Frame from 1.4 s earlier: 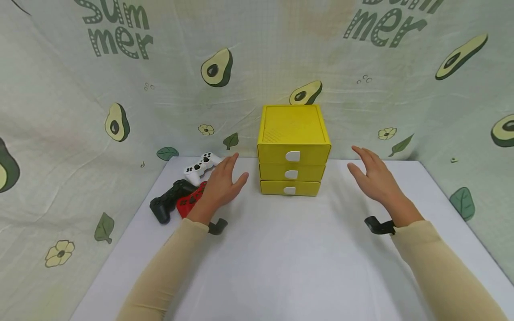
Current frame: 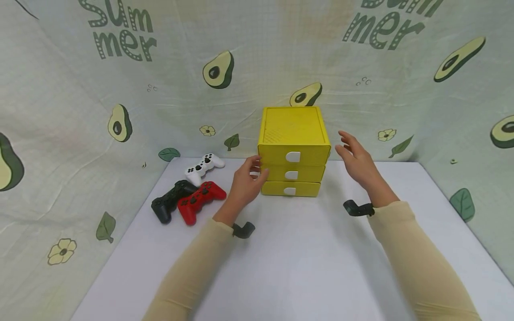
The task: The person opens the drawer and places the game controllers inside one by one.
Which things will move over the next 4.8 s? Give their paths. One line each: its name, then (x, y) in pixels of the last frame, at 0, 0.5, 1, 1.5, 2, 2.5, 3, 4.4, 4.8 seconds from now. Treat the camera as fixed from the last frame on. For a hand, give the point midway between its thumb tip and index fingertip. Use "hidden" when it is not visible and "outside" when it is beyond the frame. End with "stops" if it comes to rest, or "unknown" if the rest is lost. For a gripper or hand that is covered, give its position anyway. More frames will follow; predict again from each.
yellow drawer with white tab: (294, 156) (294, 156) (294, 156) (294, 156) (294, 156) (294, 155) (294, 157) (295, 165) (295, 168)
left hand: (266, 163) (274, 161) (281, 159) (286, 159) (291, 159) (293, 156) (292, 157) (292, 170) (292, 175)
right hand: (343, 135) (337, 130) (331, 127) (327, 127) stops

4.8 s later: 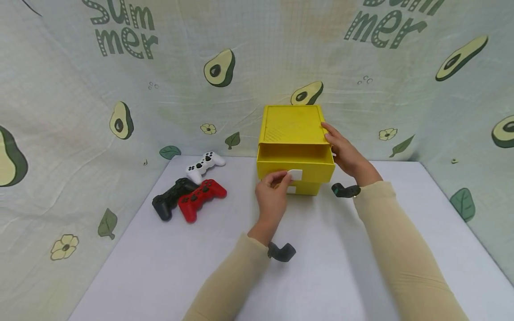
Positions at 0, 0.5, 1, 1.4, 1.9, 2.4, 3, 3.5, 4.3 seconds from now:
left hand: (292, 174) (293, 179) (294, 183) (294, 184) (292, 185) (281, 185) (254, 186) (239, 184) (221, 185)

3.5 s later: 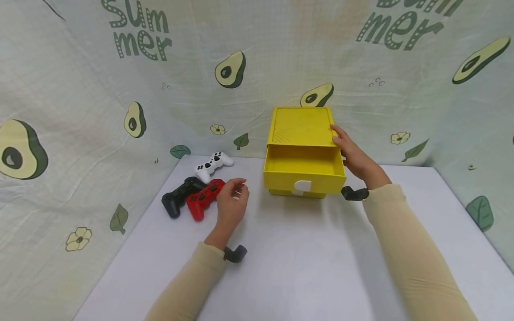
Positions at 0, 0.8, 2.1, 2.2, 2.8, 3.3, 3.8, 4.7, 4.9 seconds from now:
red game controller: (207, 196) (207, 196) (213, 191) (213, 192) (215, 191) (217, 188) (220, 180) (223, 166) (224, 164)
left hand: (246, 184) (229, 185) (215, 189) (214, 190) (214, 196) (218, 190) (222, 183) (224, 167) (224, 165)

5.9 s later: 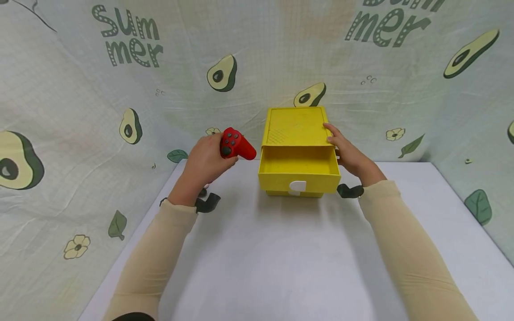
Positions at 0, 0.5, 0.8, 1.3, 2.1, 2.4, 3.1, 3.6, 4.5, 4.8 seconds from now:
red game controller: (227, 150) (240, 143) (249, 139) (262, 136) (281, 135) (289, 135) (303, 144) (306, 153) (308, 157) (308, 159)
left hand: (231, 150) (244, 145) (254, 140) (267, 136) (285, 136) (291, 137) (307, 146) (309, 156) (313, 160) (311, 165)

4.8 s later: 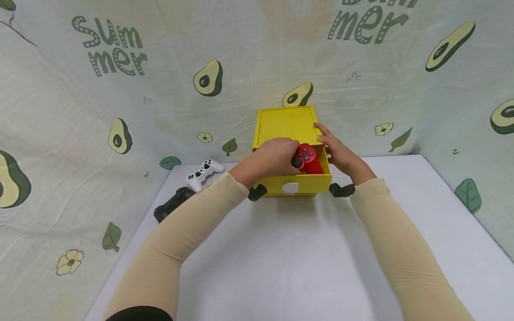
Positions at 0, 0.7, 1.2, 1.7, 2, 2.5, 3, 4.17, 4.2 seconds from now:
red game controller: (298, 159) (297, 162) (296, 165) (283, 166) stops
left hand: (302, 165) (299, 170) (300, 173) (294, 161) (291, 160) (286, 162) (281, 174) (287, 189) (287, 189)

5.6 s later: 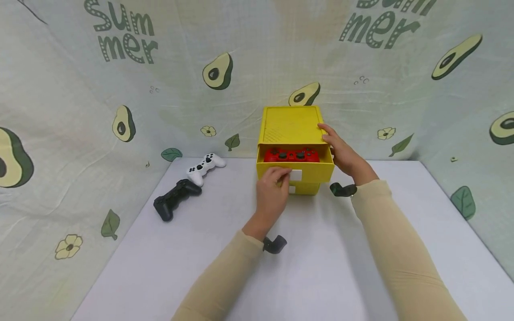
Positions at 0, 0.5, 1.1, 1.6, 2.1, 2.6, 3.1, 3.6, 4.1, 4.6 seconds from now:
yellow drawer with white tab: (295, 168) (295, 162) (293, 158) stops
left hand: (294, 172) (292, 163) (292, 156) (291, 153) (290, 152) (290, 154) (287, 160) (288, 167) (290, 171) (291, 172)

